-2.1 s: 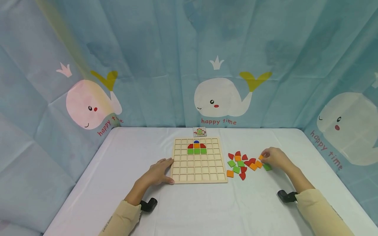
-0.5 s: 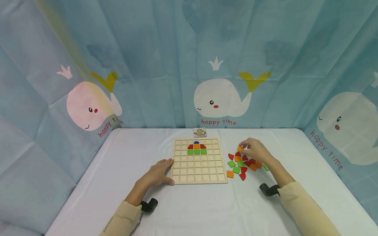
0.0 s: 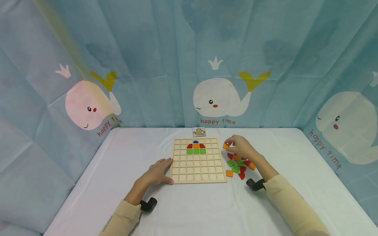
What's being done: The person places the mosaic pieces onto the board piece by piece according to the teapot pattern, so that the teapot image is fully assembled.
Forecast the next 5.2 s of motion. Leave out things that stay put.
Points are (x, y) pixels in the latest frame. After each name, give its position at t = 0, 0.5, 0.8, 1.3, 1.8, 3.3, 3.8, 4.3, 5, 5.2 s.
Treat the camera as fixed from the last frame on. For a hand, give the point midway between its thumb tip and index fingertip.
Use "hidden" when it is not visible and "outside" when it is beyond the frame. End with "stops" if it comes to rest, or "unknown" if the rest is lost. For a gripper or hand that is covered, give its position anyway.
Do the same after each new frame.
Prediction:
orange square tile: (226, 146) (210, 147) (202, 148) (193, 153) (190, 156) stops
right hand: (222, 148) (206, 148) (198, 150) (189, 155) (185, 158) (205, 155) (219, 152) (231, 155) (252, 162) (255, 165)

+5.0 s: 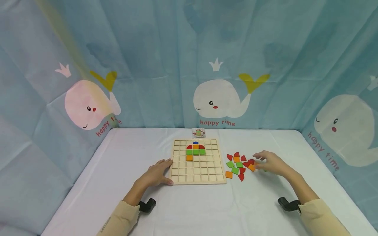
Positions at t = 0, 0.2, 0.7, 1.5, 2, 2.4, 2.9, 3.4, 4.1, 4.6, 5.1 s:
green square tile: (266, 170) (266, 169) (266, 168) (266, 168) (266, 168) (262, 166) (250, 161) (237, 156) (220, 152) (207, 151) (199, 153)
right hand: (251, 164) (255, 166) (261, 171) (263, 171) (264, 171) (258, 169) (245, 164) (231, 158) (214, 155) (202, 153) (193, 157)

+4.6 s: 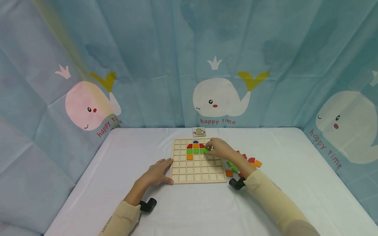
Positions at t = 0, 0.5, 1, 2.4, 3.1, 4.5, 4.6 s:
green square tile: (207, 150) (199, 152) (196, 154) stops
right hand: (202, 152) (193, 156) (191, 158) (199, 158) (217, 165) (226, 175) (227, 174)

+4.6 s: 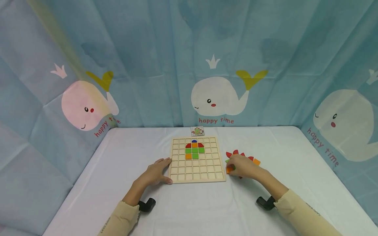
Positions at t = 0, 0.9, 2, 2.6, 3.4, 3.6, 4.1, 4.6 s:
orange square tile: (229, 170) (223, 162) (205, 156) stops
right hand: (226, 174) (220, 165) (200, 157) (197, 158) (203, 153) (208, 151) (219, 158) (225, 166)

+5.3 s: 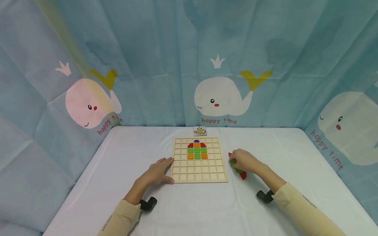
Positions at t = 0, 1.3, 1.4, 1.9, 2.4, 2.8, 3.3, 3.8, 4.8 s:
green square tile: (233, 162) (232, 162) (231, 162) (223, 160) (211, 159) (203, 159) (194, 160) (191, 162) (191, 162)
right hand: (228, 167) (227, 166) (226, 165) (218, 162) (207, 161) (198, 161) (188, 164) (186, 166) (185, 165)

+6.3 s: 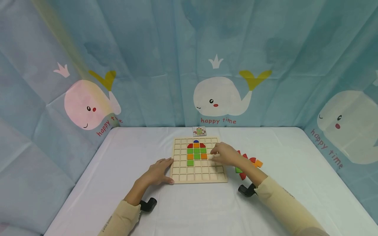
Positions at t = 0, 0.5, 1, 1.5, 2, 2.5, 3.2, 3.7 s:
orange square tile: (259, 163) (259, 163) (259, 163) (259, 163) (259, 163) (259, 162) (254, 160) (246, 158)
right hand: (208, 159) (229, 158) (247, 161) (255, 166) (255, 166) (257, 166) (251, 163) (242, 161)

